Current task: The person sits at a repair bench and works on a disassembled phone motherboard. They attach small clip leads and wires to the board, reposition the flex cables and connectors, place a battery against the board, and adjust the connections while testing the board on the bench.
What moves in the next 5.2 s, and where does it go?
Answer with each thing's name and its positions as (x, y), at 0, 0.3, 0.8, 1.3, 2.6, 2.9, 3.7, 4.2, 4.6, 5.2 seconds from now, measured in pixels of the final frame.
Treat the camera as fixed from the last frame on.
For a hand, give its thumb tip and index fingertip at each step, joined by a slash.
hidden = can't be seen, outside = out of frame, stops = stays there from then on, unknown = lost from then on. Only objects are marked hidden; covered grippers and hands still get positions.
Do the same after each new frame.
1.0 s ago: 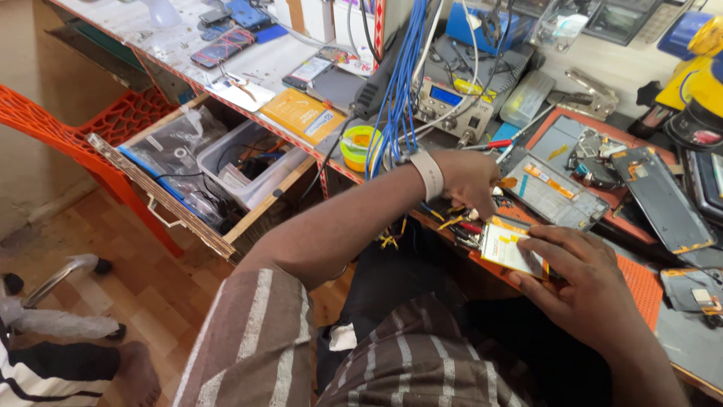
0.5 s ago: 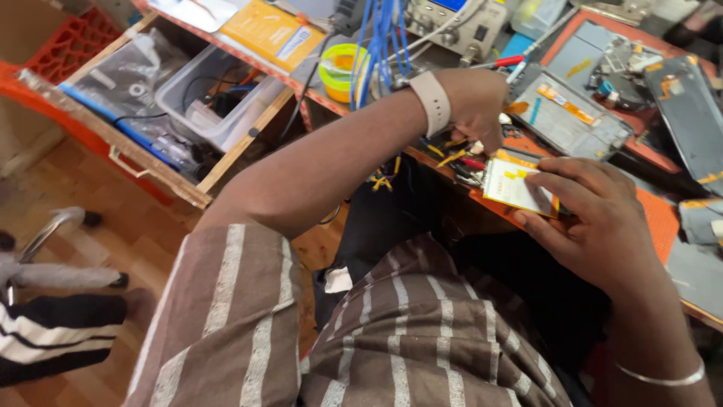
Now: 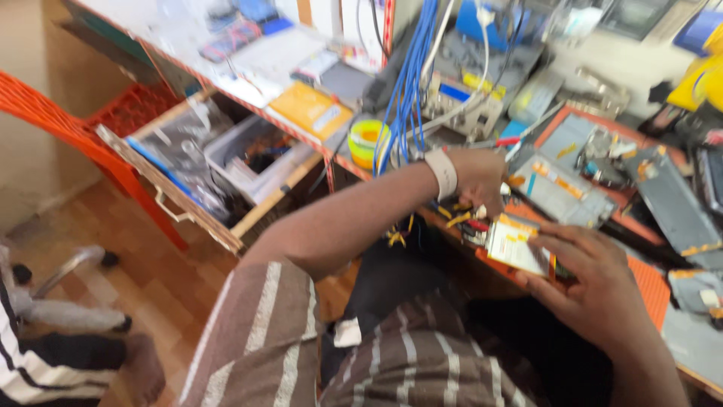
bundle of blue leads with yellow tips: (401, 113) (401, 113) (401, 113) (421, 98) (395, 145) (400, 154) (391, 163) stops
left hand: (493, 217)/(475, 203) (492, 214)/(488, 197) (496, 140)/(470, 127) (444, 53)/(426, 54) (394, 238)/(367, 226) (398, 238)/(381, 237) (348, 274)/(330, 252) (327, 296)/(320, 278) (364, 258)/(353, 262) (341, 251)/(329, 251)
right hand: (522, 280)/(536, 242) (523, 281)/(541, 243) (524, 284)/(542, 238) (524, 285)/(544, 234) (526, 281)/(544, 243) (526, 279)/(551, 236) (457, 351)/(454, 330) (504, 369)/(508, 362) outside unknown

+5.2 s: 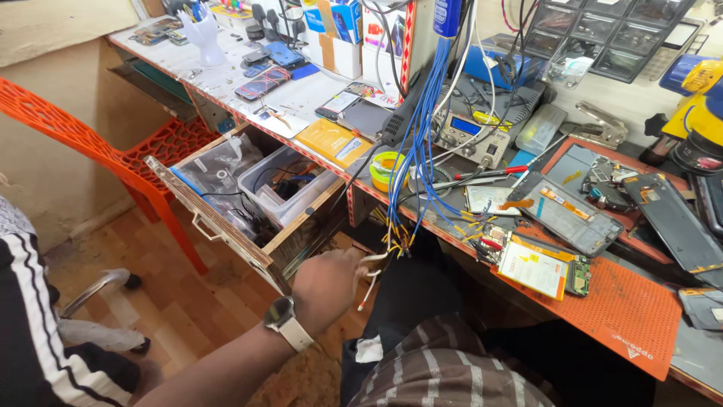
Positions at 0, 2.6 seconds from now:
left hand: (364, 269)/(352, 268) (346, 258)/(334, 250)

